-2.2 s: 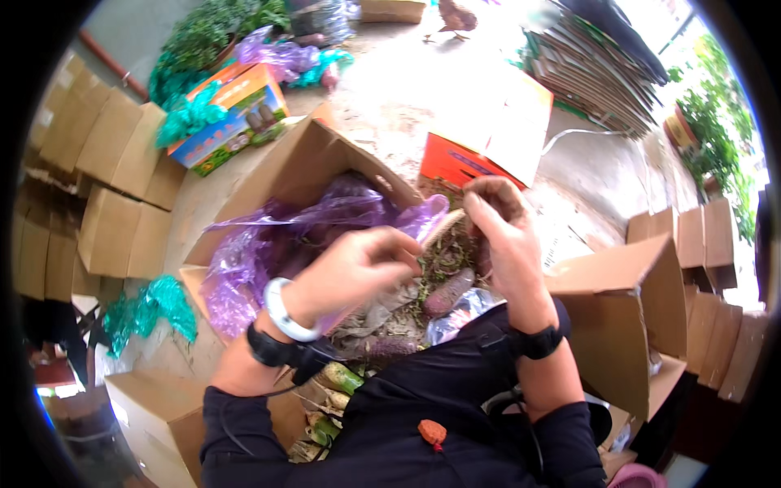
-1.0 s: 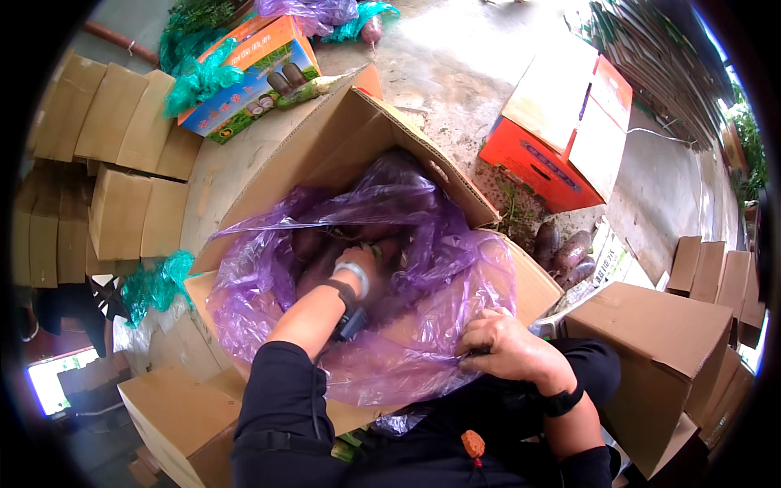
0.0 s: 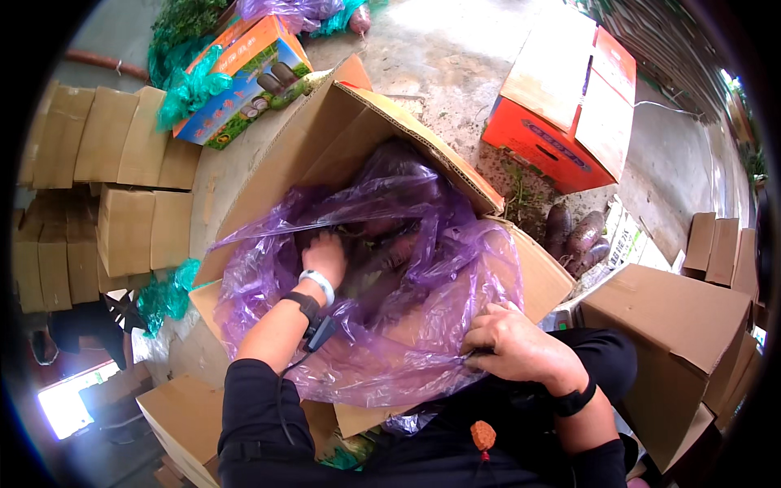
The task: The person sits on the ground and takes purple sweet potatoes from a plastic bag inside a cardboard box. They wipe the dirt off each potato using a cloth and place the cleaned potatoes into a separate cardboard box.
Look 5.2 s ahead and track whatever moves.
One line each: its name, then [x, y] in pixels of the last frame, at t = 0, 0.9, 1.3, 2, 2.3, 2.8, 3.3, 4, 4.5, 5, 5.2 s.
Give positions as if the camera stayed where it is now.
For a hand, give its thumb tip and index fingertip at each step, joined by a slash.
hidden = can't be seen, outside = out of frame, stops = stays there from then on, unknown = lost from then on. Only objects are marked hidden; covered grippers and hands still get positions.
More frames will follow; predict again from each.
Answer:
large purple sweet potato: hidden hidden hidden hidden hidden hidden hidden hidden hidden [341, 242] [338, 279]
purple plastic bag: [371, 287] [372, 289] [373, 290] [376, 291] [373, 295] [370, 294] [376, 288] [384, 286] [383, 294] [374, 310] [372, 320]
open cardboard box with orange printed flaps: [372, 254] [373, 255] [376, 256] [380, 257] [380, 261] [378, 264] [380, 259] [391, 256] [388, 266] [376, 276] [369, 282]
left hand: [345, 264]/[331, 238] [353, 306]/[369, 281] [351, 293]/[349, 277] [372, 248]/[375, 251] [342, 233]/[350, 227] [300, 214]/[291, 176] [347, 238]/[347, 234] [354, 227]/[353, 234] [356, 236]/[353, 240] [311, 236]/[296, 242] [271, 263]/[261, 263]
right hand: [472, 365]/[468, 353] [468, 362]/[465, 353] [472, 367]/[469, 357] [466, 369]/[464, 358] [466, 370]/[463, 359] [462, 366]/[463, 352] [462, 362]/[463, 350] [459, 364]/[459, 352] [452, 355]/[451, 340] [454, 325]/[449, 294] [455, 321]/[449, 292]

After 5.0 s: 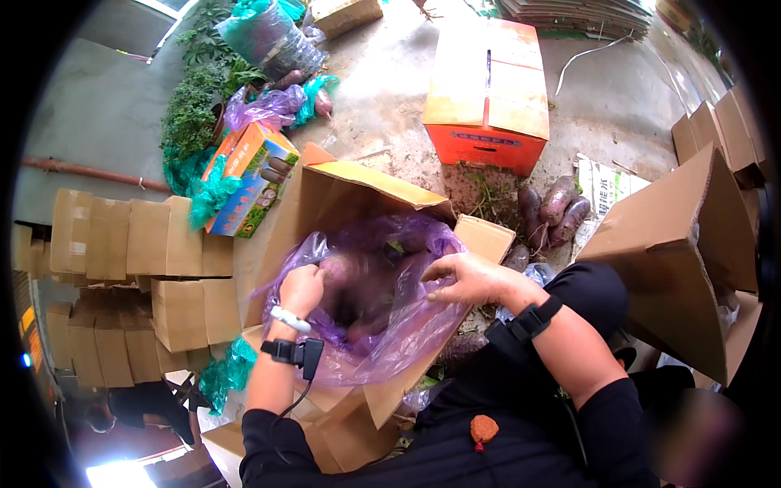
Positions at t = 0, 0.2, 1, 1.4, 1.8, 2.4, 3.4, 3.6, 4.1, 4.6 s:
large purple sweet potato: [348, 271] [341, 288] [520, 153] [560, 180] [555, 182] [562, 171] [557, 164] [567, 175] [552, 179] [555, 184]
left hand: [323, 270]/[316, 279] [291, 283]/[287, 287] [560, 51]/[510, 49] [500, 235]/[492, 215] [507, 243]/[500, 227] [514, 234]/[514, 240] [531, 222]/[542, 223] [511, 230]/[523, 229] [446, 319]/[437, 304] [457, 305]/[453, 304]
right hand: [431, 299]/[425, 280] [433, 297]/[425, 279] [480, 215]/[526, 139] [556, 175]/[552, 162] [557, 173]/[546, 166] [540, 178]/[557, 158] [527, 191]/[557, 156] [567, 171]/[564, 157] [540, 186]/[542, 166] [540, 193]/[548, 167]

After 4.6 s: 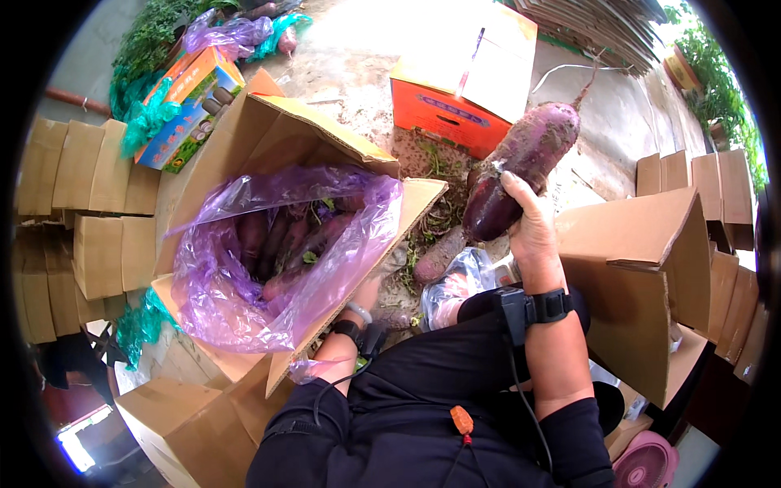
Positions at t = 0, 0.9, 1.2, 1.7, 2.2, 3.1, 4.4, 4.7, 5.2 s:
large purple sweet potato: [521, 170] [501, 180] [507, 186] [497, 191] [494, 190] [497, 191] [482, 189] [478, 194] [468, 198]
dirty gray cloth glove: hidden [374, 288] [402, 263] [417, 252] [419, 216] [433, 232] [404, 226] [413, 223] [410, 193]
left hand: [378, 277]/[374, 275] [349, 283]/[346, 281] [389, 263]/[390, 257] [427, 235]/[432, 227] [446, 208]/[448, 190] [453, 249]/[453, 236] [420, 194]/[416, 183] [436, 217]/[433, 213] [453, 184]/[447, 172]
right hand: [504, 175]/[516, 151] [492, 182]/[492, 162] [500, 188]/[500, 168] [498, 194]/[489, 177] [498, 183]/[489, 178] [519, 168]/[485, 170] [492, 176]/[475, 177] [488, 177]/[472, 180] [458, 205]/[468, 185]

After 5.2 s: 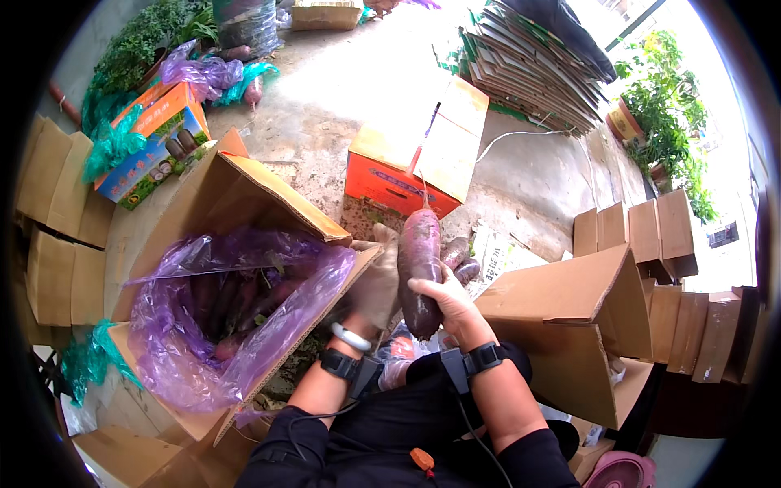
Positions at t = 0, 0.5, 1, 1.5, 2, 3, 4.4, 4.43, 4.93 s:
large purple sweet potato: [420, 271] [416, 271] [414, 276] [408, 279] [413, 279] [392, 280] [395, 269] [397, 270] [427, 264]
dirty gray cloth glove: [377, 274] [371, 262] [370, 244] [364, 241] [367, 247] [356, 249] [356, 276] [356, 277] [365, 281]
left hand: [406, 257]/[401, 245] [384, 236]/[398, 231] [379, 239]/[373, 237] [393, 242]/[397, 232] [395, 245]/[387, 228] [384, 257]/[396, 248] [393, 265]/[408, 259] [392, 266]/[407, 259] [382, 277]/[379, 260]
right hand: [412, 278]/[420, 258] [409, 310]/[443, 258] [410, 315]/[432, 261] [422, 296]/[401, 274] [410, 310]/[419, 268] [396, 307]/[387, 275] [420, 249]/[421, 243] [417, 250]/[419, 243] [439, 243]/[446, 233]

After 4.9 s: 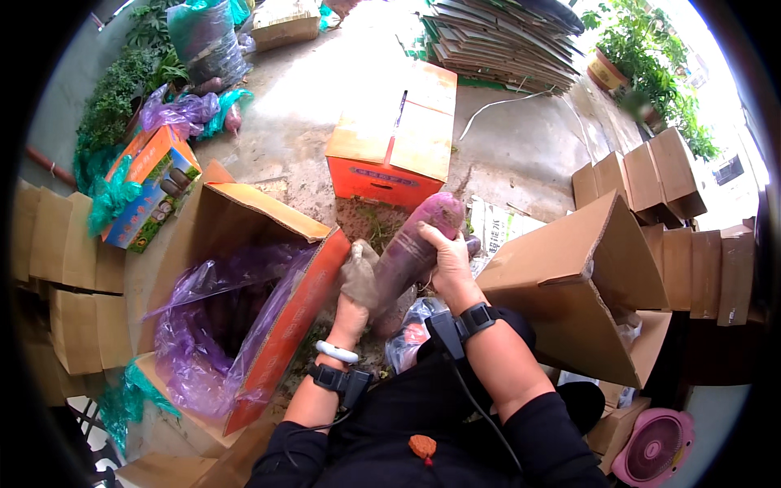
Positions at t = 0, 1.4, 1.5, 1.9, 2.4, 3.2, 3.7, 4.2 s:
large purple sweet potato: [412, 249] [683, 258] [659, 257] [572, 272] [530, 303] hidden hidden hidden
dirty gray cloth glove: [360, 276] [316, 363] stops
purple plastic bag: [227, 327] [227, 327] [227, 327] [227, 327] [227, 327] [227, 327] [231, 327] [251, 339]
open cardboard box with orange printed flaps: [238, 307] [238, 307] [238, 307] [238, 307] [238, 307] [238, 307] [234, 300] [255, 312]
left hand: [372, 269]/[368, 254] [592, 285]/[603, 294] [571, 283]/[574, 289] [561, 271]/[548, 264] [562, 276]/[553, 275] [364, 253]/[380, 233] [255, 392]/[264, 373] [244, 350]/[255, 341]
right hand: [419, 227]/[426, 216] [674, 277]/[692, 229] [650, 281]/[667, 229] [576, 299]/[578, 254] [527, 313]/[518, 293] [621, 304]/[612, 279] [354, 304]/[335, 285] [318, 372]/[310, 359]

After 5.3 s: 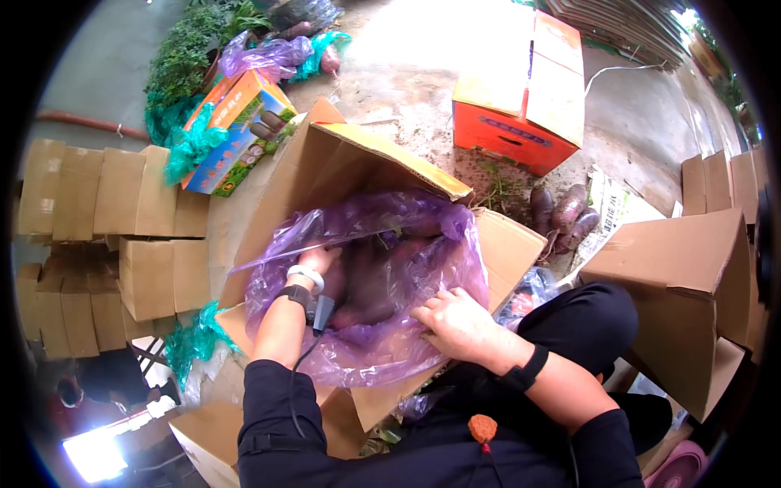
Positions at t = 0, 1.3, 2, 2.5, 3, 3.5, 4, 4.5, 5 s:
muddy purple sweet potato: hidden [563, 241] [588, 223] [563, 231] [544, 236] [543, 238] [538, 240] [539, 244] [528, 250]
dirty gray cloth glove: [417, 323] [417, 323] [417, 323] [418, 304] [454, 298] [492, 250] [488, 232] [492, 222] [496, 221]
left hand: [341, 248]/[337, 253] [559, 39]/[555, 75] [448, 343]/[446, 331] [420, 320]/[413, 313] [435, 287]/[439, 279] [483, 221]/[496, 211] [490, 223]/[504, 208] [517, 229]/[517, 204] [492, 209]/[498, 200]
right hand: [433, 334]/[421, 315] [600, 254]/[540, 223] [602, 230]/[577, 207] [574, 242]/[554, 213] [553, 243]/[539, 227] [551, 242]/[539, 232] [540, 249]/[538, 236] [539, 256]/[536, 239] [529, 278]/[530, 247]

